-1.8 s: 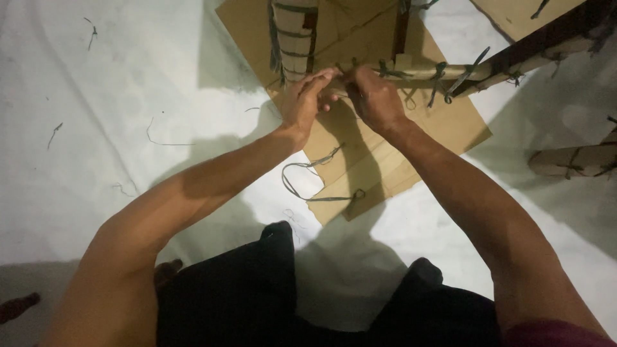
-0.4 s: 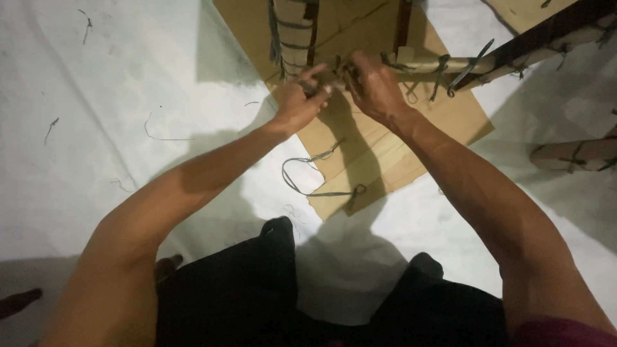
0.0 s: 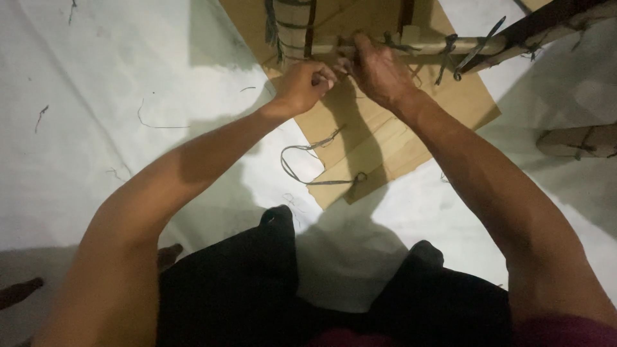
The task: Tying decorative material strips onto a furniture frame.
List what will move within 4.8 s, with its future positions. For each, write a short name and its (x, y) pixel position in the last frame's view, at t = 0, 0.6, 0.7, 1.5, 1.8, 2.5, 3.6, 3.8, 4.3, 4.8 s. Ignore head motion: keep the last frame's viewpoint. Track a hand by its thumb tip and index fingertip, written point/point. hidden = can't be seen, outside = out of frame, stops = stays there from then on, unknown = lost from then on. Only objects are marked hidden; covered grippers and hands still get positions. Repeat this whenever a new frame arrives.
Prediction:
dark green raffia strip: (342, 58) (342, 53) (340, 53) (341, 52) (338, 45) (338, 44) (347, 44) (348, 45) (353, 45) (354, 45)
left hand: (328, 85)/(331, 81) (336, 78)/(342, 64) (328, 78)/(340, 63) (332, 66)/(334, 61) (324, 72)/(324, 70) (319, 103)/(327, 113) (347, 46)/(330, 43) (338, 55)/(336, 51) (319, 65)/(340, 44) (314, 64)/(332, 57)
right hand: (347, 63)/(353, 45) (345, 54)/(347, 50) (347, 58)/(345, 58) (350, 62)/(346, 53) (364, 47)/(354, 36) (366, 56)/(364, 53) (350, 74)/(348, 54) (356, 68)/(352, 47) (362, 64)/(361, 50) (364, 58)/(361, 34)

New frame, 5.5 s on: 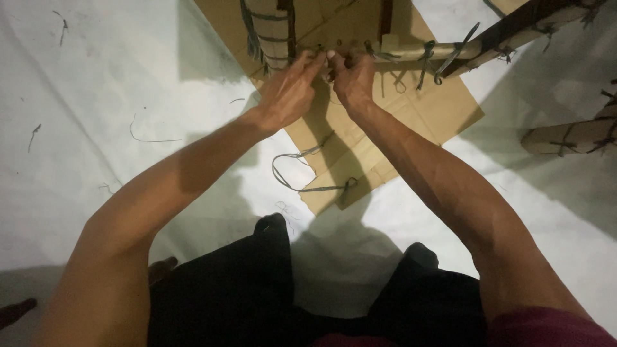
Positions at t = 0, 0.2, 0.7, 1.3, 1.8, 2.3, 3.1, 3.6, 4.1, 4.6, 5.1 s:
dark green raffia strip: (326, 54) (322, 54) (324, 57) (330, 53) (334, 43) stops
dark green raffia strip with looped end: (278, 176) (278, 176) (278, 176) (278, 176) (278, 176) (300, 181) (411, 131) (433, 153) outside (588, 123) (569, 131)
left hand: (303, 83)/(322, 51) (304, 72)/(323, 49) (310, 67)/(315, 59) (286, 82)/(308, 63) (296, 154)/(289, 149) (322, 167)/(332, 150) (377, 98)/(382, 89) (346, 95)/(348, 82) (379, 98)/(385, 89) (541, 95)/(593, 75) (506, 120)/(511, 114)
right hand: (330, 54)/(329, 58) (329, 58)/(324, 64) (328, 66)/(322, 70) (362, 64)/(363, 55) (371, 153)/(360, 141) (361, 169)/(355, 148) (401, 146)/(393, 152) (458, 171)/(451, 179) outside (550, 126)/(562, 114) (555, 152)/(559, 147)

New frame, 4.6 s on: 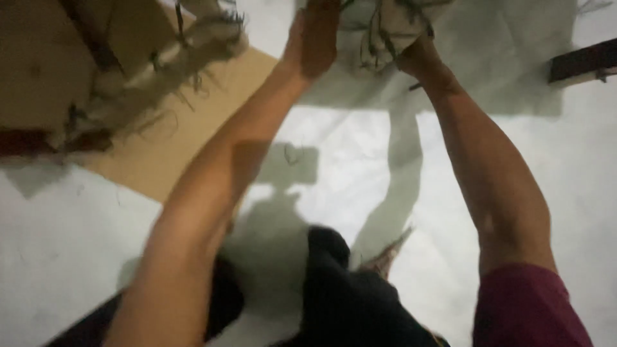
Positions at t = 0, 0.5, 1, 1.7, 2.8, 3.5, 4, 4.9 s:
dark green raffia strip with looped end: (386, 34) (376, 52) (356, 64) (353, 85) (348, 96) (354, 98) (348, 87) (365, 84)
left hand: (324, 33)/outside (336, 62)/(339, 53) (333, 98)/(329, 102) (341, 135)/(337, 141) (335, 104)/(339, 97) (348, 89)/(355, 79) (345, 91)/(348, 92) (310, 57)/(316, 64)
right hand: (397, 34)/(400, 15) (396, 70)/(396, 62) (386, 109)/(379, 105) (356, 90)/(355, 89) (353, 109)/(345, 98) (362, 108)/(359, 101) (360, 104)/(359, 92) (367, 101)/(390, 85)

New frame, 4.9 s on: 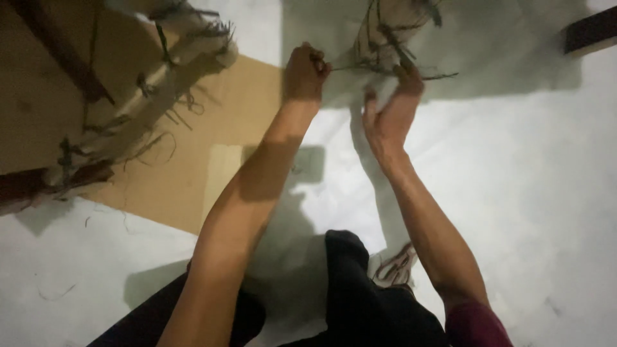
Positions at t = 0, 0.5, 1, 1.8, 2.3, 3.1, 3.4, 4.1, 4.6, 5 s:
dark green raffia strip with looped end: (368, 67) (362, 63) (363, 64) (362, 72) (360, 71) (366, 71) (368, 67) (355, 71) stops
left hand: (308, 43)/(315, 50) (306, 39)/(315, 49) (350, 65)/(355, 65) (353, 67)/(354, 74) (350, 74)/(346, 66) (342, 68)/(345, 60) (344, 58)/(346, 56) (162, 215)/(161, 214) (207, 236)/(208, 224) (235, 248)/(239, 222)
right hand: (372, 85)/(395, 65) (373, 85)/(372, 80) (377, 85)/(374, 84) (365, 81)/(357, 86) (373, 77)/(358, 82) (383, 78)/(371, 78) (399, 78)/(389, 85) (353, 147)/(345, 134) (285, 129)/(269, 116) (312, 132)/(294, 113)

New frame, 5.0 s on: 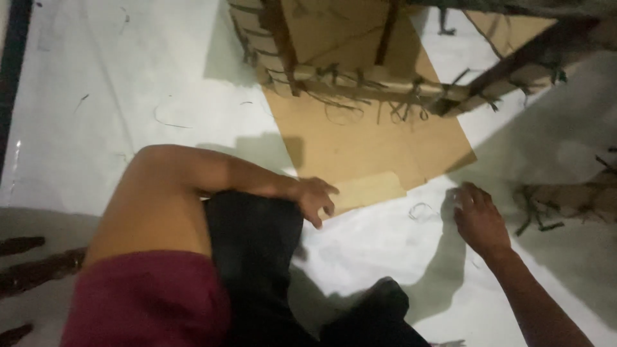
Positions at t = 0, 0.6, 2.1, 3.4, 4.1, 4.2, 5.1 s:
left hand: (319, 227)/(331, 212) (318, 186)/(319, 180) (302, 121)/(294, 106) (309, 152)/(311, 145) (309, 153)/(313, 146) (310, 153)/(313, 147) (322, 185)/(325, 181)
right hand: (459, 213)/(460, 191) (461, 213)/(464, 191) (465, 211)/(466, 200) (469, 216)/(469, 204) (480, 212)/(482, 200) (491, 210)/(498, 195) (503, 215)/(510, 202)

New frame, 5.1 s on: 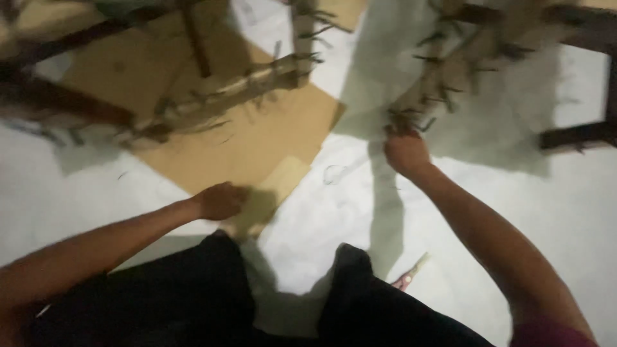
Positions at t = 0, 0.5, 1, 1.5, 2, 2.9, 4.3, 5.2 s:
thin raffia thread: (220, 135) (220, 135) (229, 132) (258, 138) (308, 120) (307, 117) (312, 114) (299, 126)
left hand: (238, 211)/(242, 204) (240, 194)/(234, 189) (202, 151)/(214, 139) (255, 156)/(261, 136) (277, 143)/(291, 121) (259, 113)/(262, 110) (267, 116)/(271, 111) (266, 118)/(268, 119)
right hand: (388, 143)/(387, 129) (383, 157)/(380, 143) (382, 155)/(379, 140) (331, 152)/(326, 139) (310, 142)/(306, 150) (336, 118)/(333, 132) (337, 108)/(336, 118) (314, 133)/(312, 135)

